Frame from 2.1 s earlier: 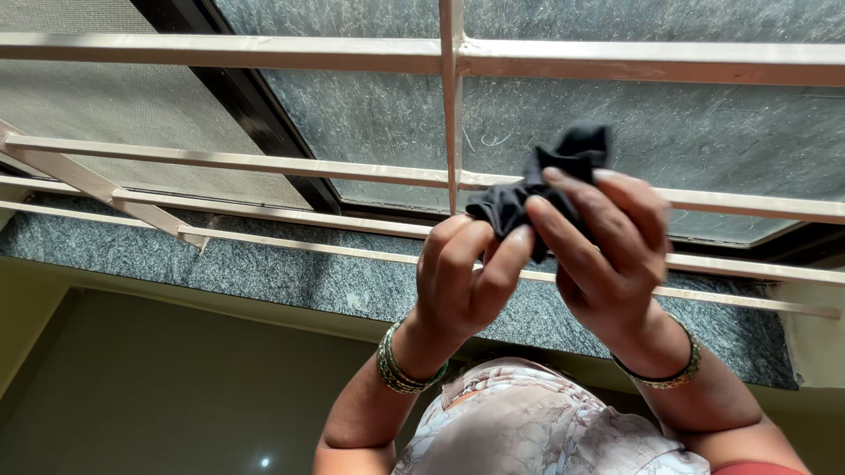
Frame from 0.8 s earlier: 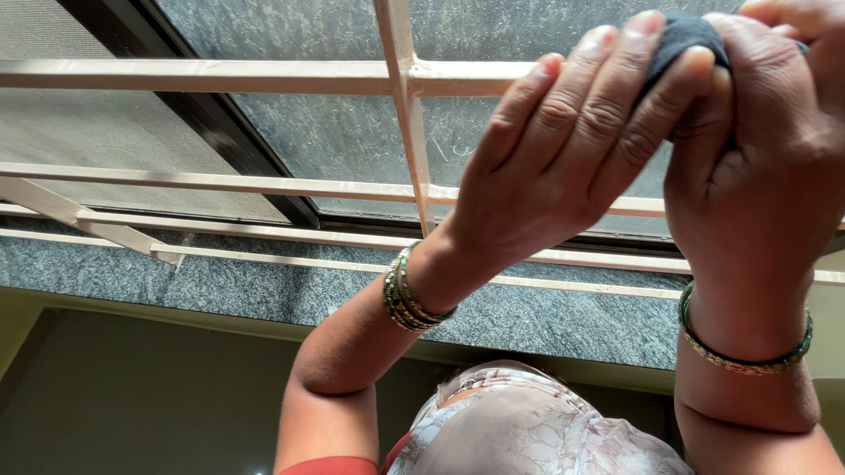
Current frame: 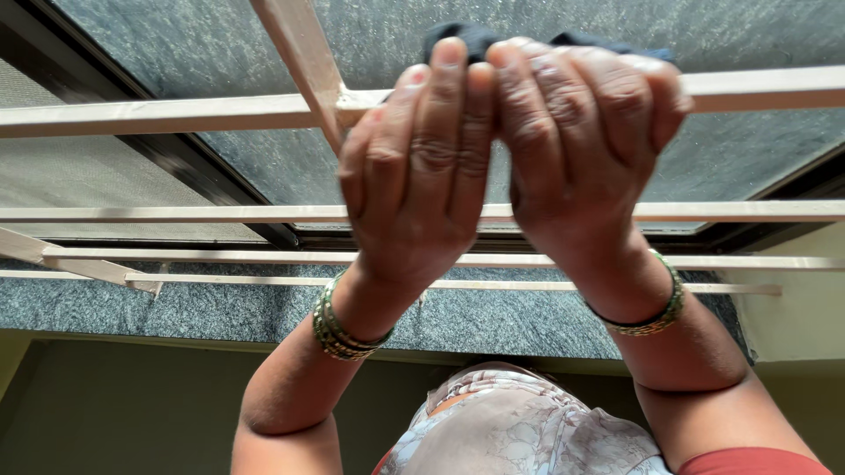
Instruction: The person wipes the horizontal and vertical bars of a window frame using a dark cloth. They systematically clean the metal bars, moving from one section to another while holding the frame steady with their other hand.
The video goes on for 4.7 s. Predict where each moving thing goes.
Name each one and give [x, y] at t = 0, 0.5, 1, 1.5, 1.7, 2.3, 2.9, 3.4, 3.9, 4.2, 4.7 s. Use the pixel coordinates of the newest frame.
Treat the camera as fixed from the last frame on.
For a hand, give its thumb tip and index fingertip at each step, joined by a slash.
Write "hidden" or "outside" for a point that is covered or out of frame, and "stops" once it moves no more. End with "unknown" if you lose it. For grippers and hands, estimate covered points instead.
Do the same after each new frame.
dark cloth: [508, 46] [766, 48] [594, 6] [709, 59] [675, 72] outside outside outside outside outside outside
left hand: [467, 122]/[475, 62] [663, 113]/[713, 42] [496, 65]/[505, 10] [703, 42]/outside [654, 49]/outside [788, 65]/[837, 1] outside outside outside outside [785, 177]/[834, 145]
right hand: [508, 102]/[510, 56] [734, 89]/[752, 51] [525, 46]/outside [746, 19]/[737, 23] [727, 18]/[718, 18] outside outside outside outside outside [842, 145]/outside

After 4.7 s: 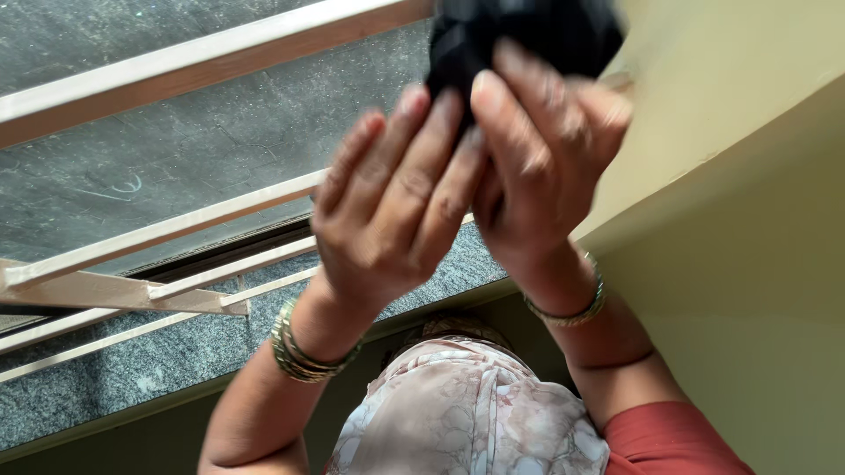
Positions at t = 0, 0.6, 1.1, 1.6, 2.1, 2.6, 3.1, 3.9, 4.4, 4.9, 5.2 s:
dark cloth: [522, 42] [557, 92] [474, 145] [534, 134] [436, 194] [328, 241] [332, 277] [252, 318] [121, 370] [89, 374] outside
left hand: [450, 165]/[472, 128] [526, 133]/[539, 100] [405, 189]/[407, 159] [473, 182]/[484, 145] [390, 251]/[394, 219] [310, 291]/[300, 258] [305, 303]/[294, 282] [249, 348]/[234, 322] [127, 389]/[103, 359] [113, 409]/[88, 412] outside
right hand: [485, 123]/[486, 91] [530, 116]/[558, 80] [424, 170]/[424, 135] [497, 161]/[510, 133] [414, 212]/[415, 199] [356, 260]/[332, 264] [365, 269]/[360, 252] [255, 349]/[276, 329] [110, 370]/[107, 334] [92, 383]/[60, 387] outside

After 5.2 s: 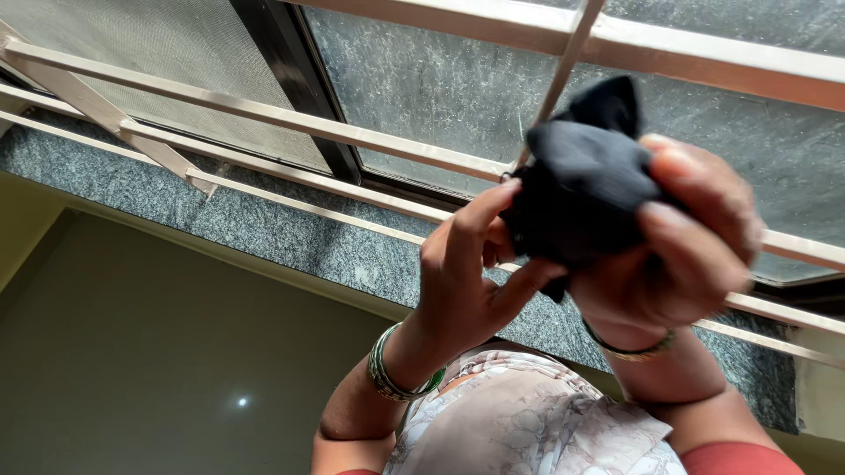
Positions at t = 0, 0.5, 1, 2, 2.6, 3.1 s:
dark cloth: [581, 185] [548, 204] [568, 189] [550, 143] [554, 49] [468, 175]
left hand: [557, 259]/[514, 191] [504, 241]/[483, 207] [543, 267]/[508, 189] [596, 307]/[533, 177] [616, 225]/[516, 65] [527, 270]/[462, 198]
right hand: [616, 217]/[650, 199] [581, 206]/[590, 193] [528, 247]/[545, 213] [522, 204]/[531, 190] [509, 88]/[553, 28] [469, 203]/[471, 187]

